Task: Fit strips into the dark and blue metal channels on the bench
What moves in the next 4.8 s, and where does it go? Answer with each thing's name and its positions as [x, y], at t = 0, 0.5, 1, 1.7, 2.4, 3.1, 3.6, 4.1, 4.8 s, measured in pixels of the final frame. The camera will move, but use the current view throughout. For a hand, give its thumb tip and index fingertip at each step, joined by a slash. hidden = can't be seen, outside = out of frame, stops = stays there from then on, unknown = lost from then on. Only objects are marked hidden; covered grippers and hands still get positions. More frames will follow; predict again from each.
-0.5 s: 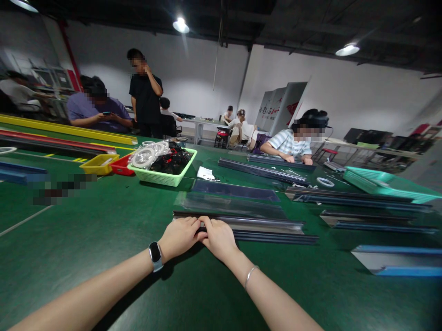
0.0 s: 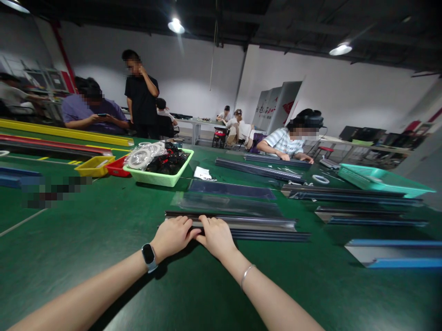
right hand: [197, 235]/[200, 222] [196, 235]/[198, 226] [197, 235]/[200, 228] [198, 235]/[202, 233] stops

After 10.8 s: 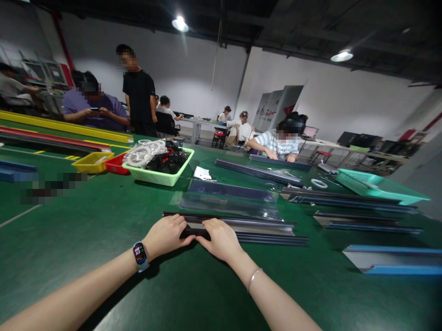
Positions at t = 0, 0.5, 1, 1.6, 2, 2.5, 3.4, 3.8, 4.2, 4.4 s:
dark metal channel with silver interior: [231, 229] [231, 229] [230, 229] [230, 229] [229, 229] [227, 229] [221, 227] stops

